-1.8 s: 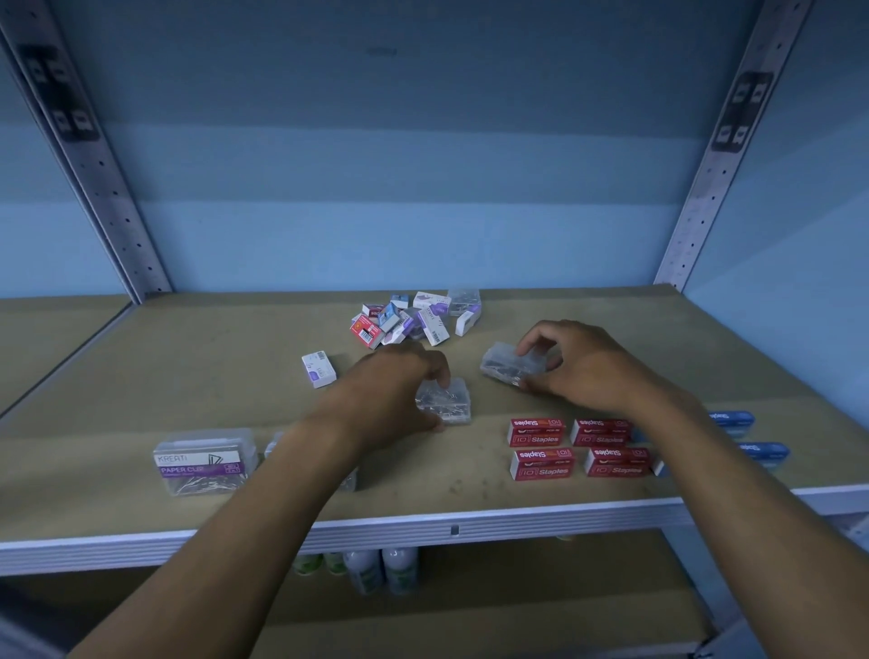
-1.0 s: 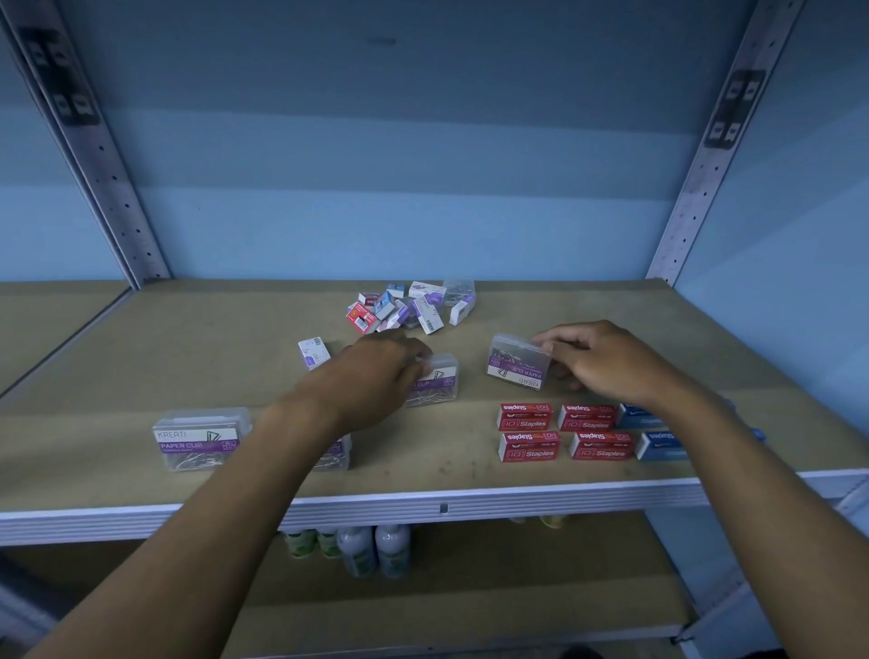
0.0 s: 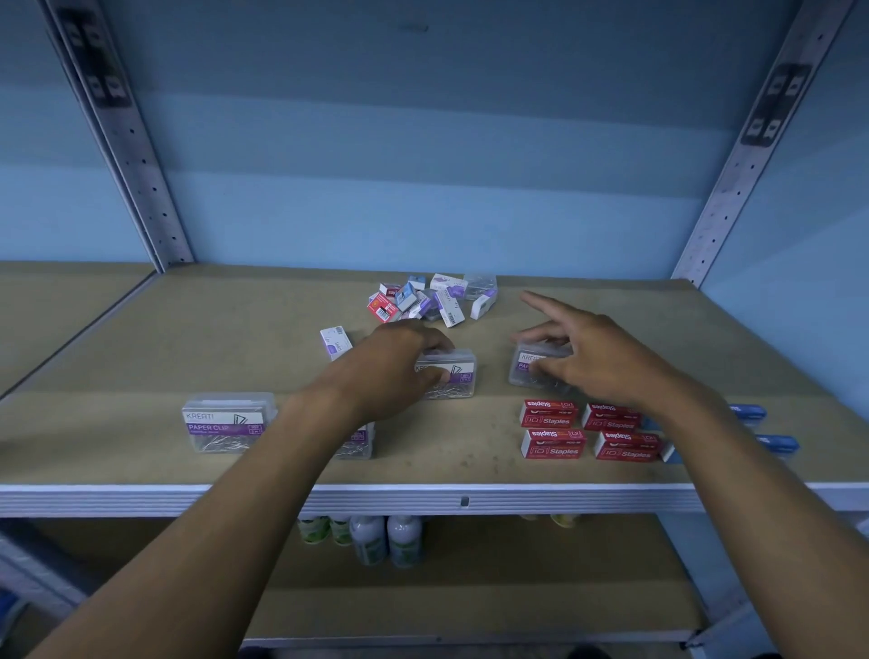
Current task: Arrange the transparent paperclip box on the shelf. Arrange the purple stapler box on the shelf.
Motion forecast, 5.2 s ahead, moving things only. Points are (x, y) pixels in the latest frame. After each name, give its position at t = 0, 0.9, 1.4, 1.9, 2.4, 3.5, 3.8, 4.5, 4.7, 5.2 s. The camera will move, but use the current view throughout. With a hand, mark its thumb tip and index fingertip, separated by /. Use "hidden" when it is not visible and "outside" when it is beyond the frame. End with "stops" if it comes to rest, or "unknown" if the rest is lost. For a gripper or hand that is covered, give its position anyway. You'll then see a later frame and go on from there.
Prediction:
clear paperclip box: (447, 374) (300, 348) (239, 371) (227, 383) (219, 378) stops
clear paperclip box: (540, 365) (437, 348) (356, 370) (342, 377) (339, 385) stops
purple and white staples box: (337, 342) (337, 342) (337, 342) (337, 342) (337, 342) (337, 342) (337, 342) (352, 340) (374, 334) (405, 381)
purple and white staples box: (449, 307) (449, 307) (449, 307) (449, 307) (449, 307) (449, 307) (449, 307) (453, 330) (455, 341) (463, 374)
left hand: (444, 367)/(452, 344) (293, 344)/(316, 317) (238, 365)/(261, 338) (229, 372)/(248, 336) (206, 428)/(228, 386) (283, 345)/(293, 313) (350, 332)/(345, 300) (365, 348)/(355, 326) (398, 332)/(373, 321) (448, 370)/(406, 360)
right hand: (530, 366)/(521, 289) (430, 358)/(427, 330) (342, 381)/(338, 350) (329, 377)/(330, 346) (332, 437)/(326, 401) (438, 330)/(426, 325) (432, 317)/(440, 281) (454, 338)/(432, 340) (456, 349)/(443, 335) (466, 352)/(451, 356)

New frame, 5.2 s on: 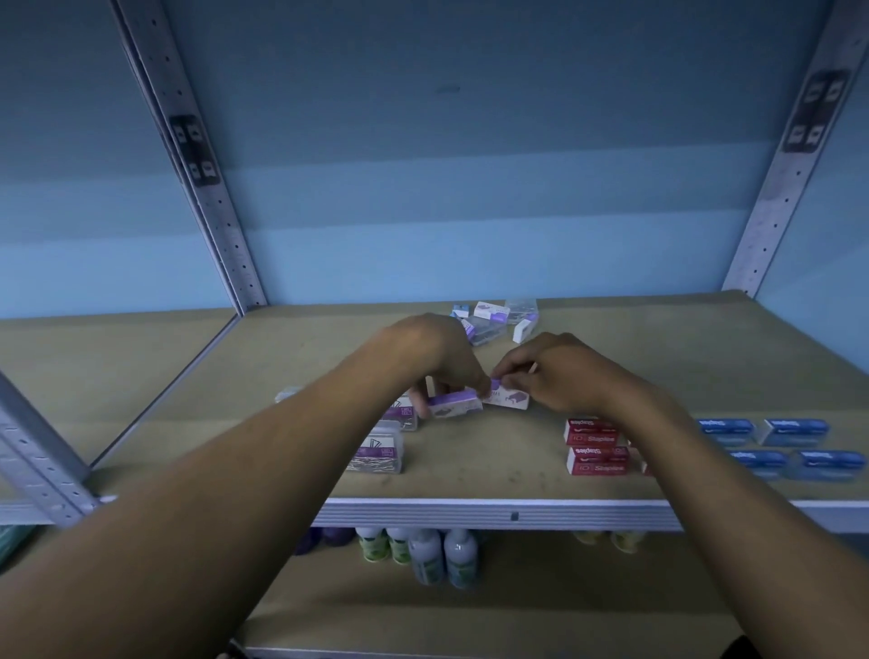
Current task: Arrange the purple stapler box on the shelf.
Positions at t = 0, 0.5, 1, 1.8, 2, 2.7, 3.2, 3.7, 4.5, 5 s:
purple and white staples box: (452, 404) (453, 445) (452, 446) (452, 446) (452, 446) (465, 460) (481, 472) (473, 469) (468, 460) (461, 464)
purple and white staples box: (506, 395) (518, 419) (518, 419) (518, 419) (518, 419) (519, 420) (517, 420) (519, 419) (519, 420) (520, 458)
left hand: (491, 393)/(452, 385) (496, 439)/(454, 427) (441, 414)/(446, 416) (471, 400)/(484, 390) (443, 420)/(483, 427) (443, 444)/(490, 445) (476, 449)/(476, 452) (478, 473)/(501, 438) (474, 463)/(500, 431) (474, 466)/(498, 393)
right hand: (507, 376)/(494, 380) (516, 406)/(502, 404) (529, 394)/(520, 399) (529, 394)/(516, 401) (530, 394)/(515, 400) (524, 401)/(507, 404) (520, 402)/(508, 404) (520, 414)/(510, 405) (514, 422)/(500, 414) (514, 458)/(502, 447)

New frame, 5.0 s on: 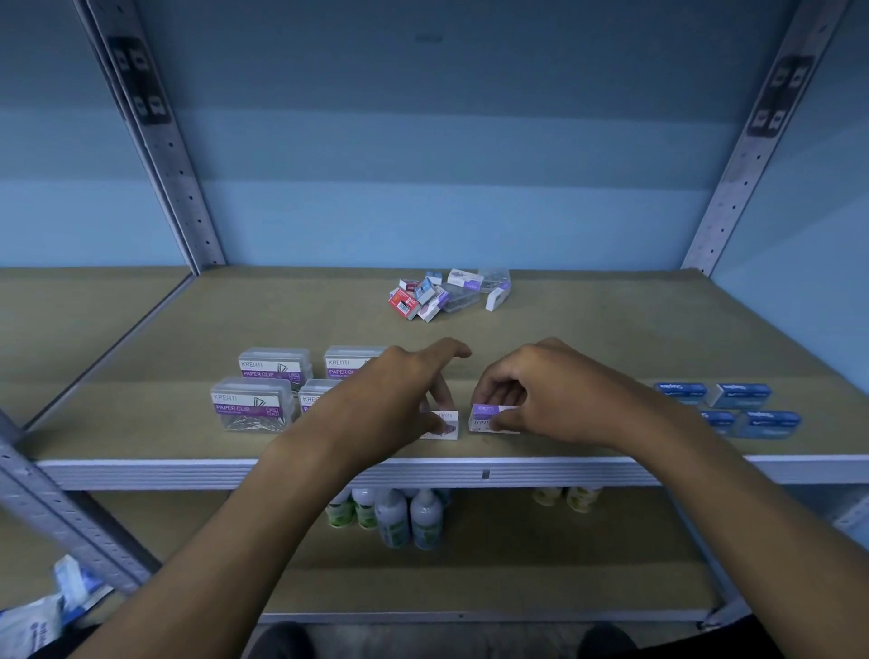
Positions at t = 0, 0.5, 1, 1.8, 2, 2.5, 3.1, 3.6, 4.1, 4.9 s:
purple and white staples box: (433, 306) (433, 306) (433, 306) (433, 301) (435, 294) (448, 323) (433, 360) (435, 379) stops
purple and white staples box: (496, 296) (496, 296) (496, 296) (497, 296) (498, 299) (499, 314) (497, 361) (494, 384) stops
left hand: (449, 426)/(475, 354) (448, 428)/(476, 358) (451, 366)/(459, 335) (431, 305)/(449, 287) (435, 300)/(443, 290) (455, 312)/(432, 301) (430, 351)/(412, 349) (431, 361)/(415, 360) (431, 373)/(423, 364) (426, 360)/(429, 337)
right hand: (489, 418)/(477, 408) (482, 422)/(469, 404) (513, 354)/(497, 338) (513, 296)/(485, 293) (492, 304)/(492, 296) (502, 316)/(504, 310) (493, 364)/(489, 350) (491, 390)/(484, 375) (492, 393)/(487, 373) (508, 348)/(503, 329)

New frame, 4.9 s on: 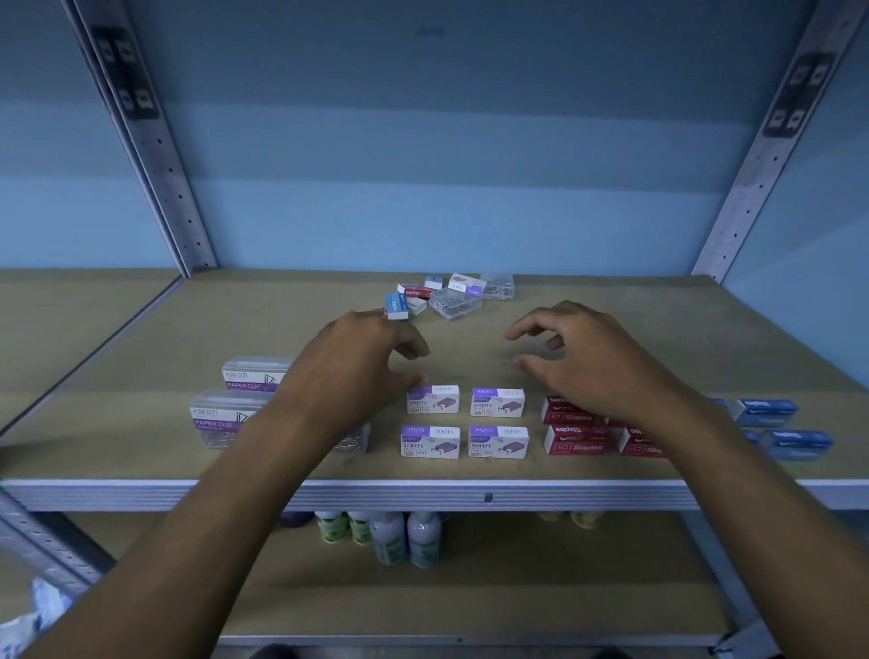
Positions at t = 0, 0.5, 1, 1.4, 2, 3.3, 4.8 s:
blue staples box: (396, 306) (396, 306) (396, 306) (397, 304) (435, 297) (447, 365) (450, 366)
blue staples box: (433, 281) (433, 281) (433, 281) (430, 282) (445, 261) (518, 366) (516, 367)
left hand: (425, 373)/(428, 347) (397, 341)/(393, 319) (406, 316)/(395, 281) (411, 318)/(396, 291) (460, 316)/(434, 287) (449, 365)/(439, 346) (455, 364)/(462, 349)
right hand: (512, 360)/(507, 339) (519, 359)/(511, 337) (448, 279)/(439, 263) (424, 278)/(419, 264) (435, 270)/(439, 257) (487, 348)/(523, 355) (523, 358)/(508, 345)

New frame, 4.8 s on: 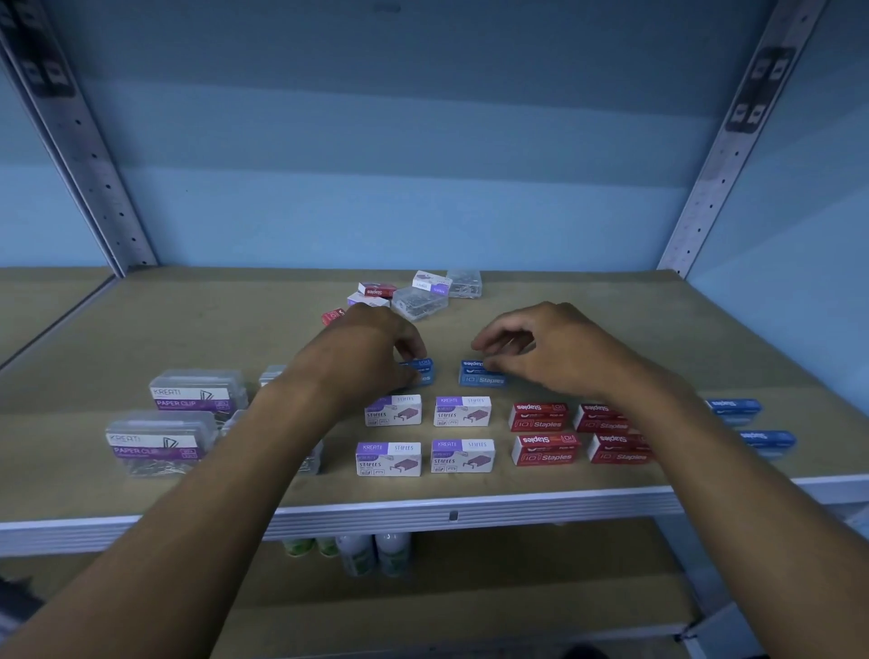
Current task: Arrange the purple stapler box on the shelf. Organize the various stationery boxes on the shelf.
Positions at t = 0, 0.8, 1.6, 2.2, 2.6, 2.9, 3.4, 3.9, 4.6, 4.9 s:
blue staples box: (413, 372) (612, 354) (646, 382) (635, 382) stops
blue staples box: (482, 372) (685, 367) (708, 384) (700, 381) stops
purple and white staples box: (368, 302) (368, 302) (368, 302) (368, 302) (370, 302) (372, 302) (375, 303) (373, 301) (385, 323) (394, 358)
purple and white staples box: (432, 283) (432, 283) (432, 283) (432, 283) (432, 283) (432, 283) (429, 281) (435, 283) (467, 352) (470, 360)
left hand: (418, 371)/(425, 354) (612, 354)/(617, 338) (651, 380)/(652, 366) (533, 355)/(530, 345) (423, 347)/(421, 327) (404, 325)/(399, 301) (389, 309)/(349, 298) (387, 306)/(352, 300) (399, 347)/(389, 310) (410, 366)/(385, 339)
right hand: (490, 361)/(474, 348) (685, 369)/(671, 352) (706, 381)/(690, 366) (675, 340)/(659, 335) (576, 331)/(560, 330) (494, 322)/(476, 310) (431, 287)/(446, 271) (434, 291)/(442, 282) (469, 341)/(451, 296) (462, 352)/(443, 294)

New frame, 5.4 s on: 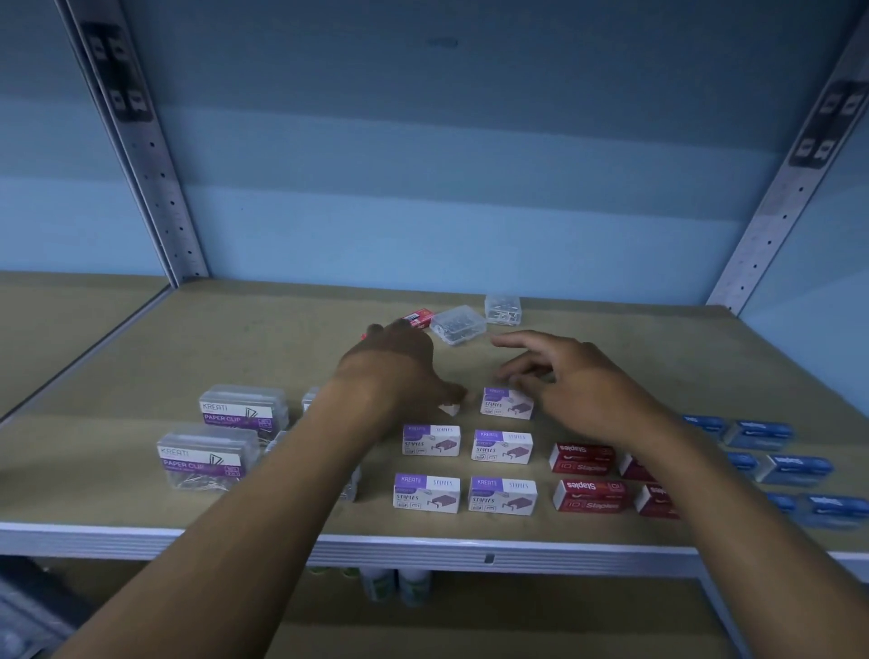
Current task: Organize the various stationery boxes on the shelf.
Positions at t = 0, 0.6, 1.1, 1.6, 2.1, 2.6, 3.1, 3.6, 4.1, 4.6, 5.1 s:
clear paperclip box: (458, 325) (458, 325) (458, 325) (458, 325) (465, 323) (468, 331) (450, 344) (448, 333) (441, 324) (435, 356) (434, 362)
clear paperclip box: (502, 310) (502, 310) (502, 310) (502, 310) (503, 310) (512, 324) (522, 340) (543, 339) (529, 343) (514, 363) (512, 366)
left hand: (468, 392)/(429, 375) (432, 382)/(441, 373) (429, 394)/(432, 384) (459, 335)/(455, 311) (469, 341)/(452, 309) (466, 350)/(452, 322) (446, 334)/(440, 341) (447, 298)/(436, 322) (473, 290)/(447, 299) (439, 366)/(447, 336) (430, 347)/(442, 311)
right hand: (514, 377)/(489, 336) (514, 394)/(500, 385) (507, 391)/(494, 388) (572, 337)/(518, 307) (552, 314)/(492, 286) (517, 347)/(512, 314) (533, 322)/(523, 347) (555, 312)/(535, 319) (522, 338)/(519, 310) (505, 368)/(496, 332) (530, 332)/(518, 313)

